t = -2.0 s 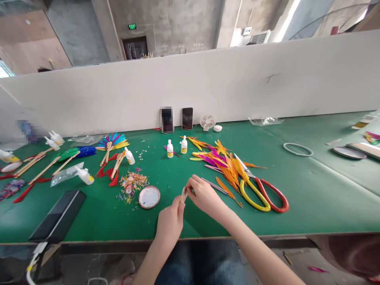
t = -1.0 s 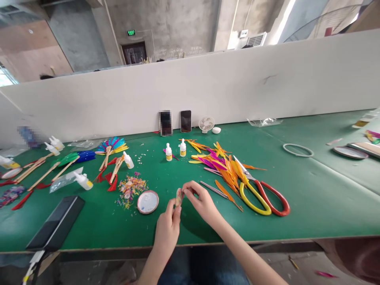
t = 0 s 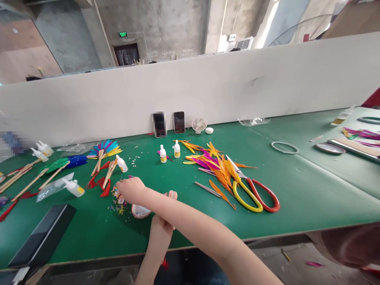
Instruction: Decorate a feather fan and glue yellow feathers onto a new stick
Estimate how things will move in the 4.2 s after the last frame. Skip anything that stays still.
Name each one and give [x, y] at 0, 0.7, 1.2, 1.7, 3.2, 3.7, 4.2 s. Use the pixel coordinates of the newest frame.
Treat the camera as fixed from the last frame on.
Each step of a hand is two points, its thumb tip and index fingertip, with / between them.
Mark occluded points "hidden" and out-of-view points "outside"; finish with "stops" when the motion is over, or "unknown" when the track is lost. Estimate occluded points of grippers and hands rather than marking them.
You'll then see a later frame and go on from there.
wooden fan stick with red tassel: [170, 207] [166, 224] [171, 228] [178, 227] [181, 216] stops
white glue bottle with yellow label: [163, 154] [163, 154] [163, 154] [172, 154] [179, 168] [179, 170] [184, 167]
left hand: [166, 191]/[171, 186] [169, 204]/[170, 195] [173, 209]/[174, 198] [179, 206]/[182, 198] [175, 171]/[175, 160] [179, 165]/[178, 162] [173, 215]/[185, 215]
right hand: [124, 192]/[120, 190] [167, 154]/[165, 153] [162, 160]/[164, 157] [176, 148]/[177, 157] [176, 170]/[177, 161] [175, 171]/[172, 166] [180, 164]/[182, 161]

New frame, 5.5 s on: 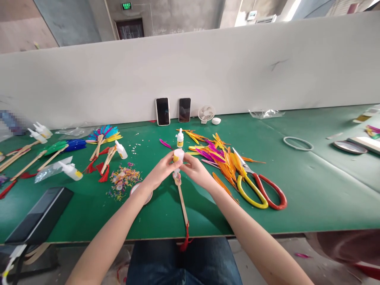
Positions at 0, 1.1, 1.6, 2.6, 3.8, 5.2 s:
left hand: [184, 161]/[185, 151] [182, 160]/[180, 163] [185, 161]/[180, 155] [184, 164]/[181, 153] [184, 159]/[181, 154] [183, 158]/[179, 159]
right hand: [176, 163]/[173, 160] [177, 162]/[182, 165] [176, 167]/[178, 158] [175, 164]/[174, 159] [176, 163]/[179, 157] [177, 163]/[175, 163]

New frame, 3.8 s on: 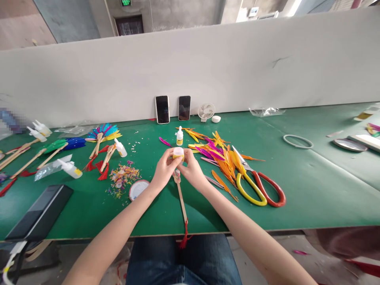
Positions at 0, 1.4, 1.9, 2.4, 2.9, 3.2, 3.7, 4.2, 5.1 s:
wooden fan stick with red tassel: [182, 198] [182, 198] [182, 198] [182, 198] [182, 198] [182, 198] [181, 198] [180, 191] [179, 190]
left hand: [183, 157]/[180, 151] [182, 156]/[178, 156] [183, 155]/[178, 155] [182, 154]/[178, 155] [183, 156]/[178, 157] [183, 158]/[177, 160] [181, 173]/[176, 174] [180, 199]/[184, 199] [178, 199]/[183, 199]
right hand: [175, 160]/[178, 155] [176, 160]/[174, 160] [177, 159]/[175, 159] [176, 158]/[173, 158] [177, 160]/[174, 160] [177, 162]/[175, 163] [180, 155]/[181, 154] [179, 159]/[182, 157] [179, 160]/[182, 159]

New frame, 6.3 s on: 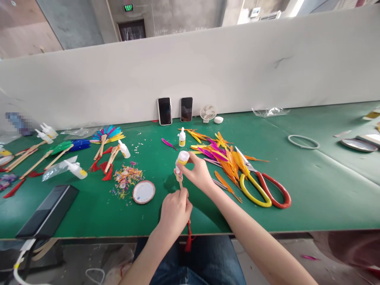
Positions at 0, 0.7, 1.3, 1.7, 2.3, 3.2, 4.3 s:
left hand: [181, 200]/[187, 199] [182, 200]/[187, 199] [181, 200]/[187, 198] [181, 200]/[186, 198] [182, 200]/[187, 198] [182, 200]/[187, 199] [190, 199]/[189, 200]

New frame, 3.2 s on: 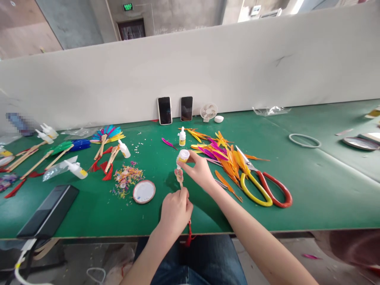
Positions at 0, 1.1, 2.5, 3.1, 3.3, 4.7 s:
wooden fan stick with red tassel: [182, 190] [182, 191] [185, 198] stops
left hand: [182, 200]/[187, 199] [190, 198]/[189, 199] [185, 161]/[186, 159] [190, 204]/[190, 197] [191, 209]/[190, 200] [190, 209]/[191, 200]

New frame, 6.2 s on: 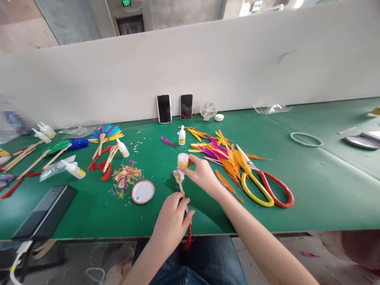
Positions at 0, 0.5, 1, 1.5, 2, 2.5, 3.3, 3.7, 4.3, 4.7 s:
wooden fan stick with red tassel: [184, 197] [183, 197] [183, 197] [184, 197] [184, 197] [184, 197] [183, 198] [184, 206] stops
white glue bottle with yellow label: [182, 164] [179, 166] [178, 168] [182, 164] [184, 160] [184, 163] [178, 163] [174, 165] [145, 153] [135, 152]
left hand: [190, 208]/[191, 201] [189, 208]/[190, 200] [190, 208]/[191, 201] [190, 209]/[190, 201] [190, 208]/[190, 200] [189, 209]/[190, 201] [189, 209]/[191, 201] [176, 197]/[167, 179] [149, 157]/[146, 154] [140, 153]/[137, 153]
right hand: [178, 167]/[181, 165] [177, 169]/[177, 165] [176, 172]/[175, 168] [178, 169]/[179, 166] [179, 164]/[180, 160] [180, 164]/[182, 163] [177, 162]/[177, 158] [183, 158]/[177, 162] [167, 174]/[163, 170] [191, 171]/[188, 166]

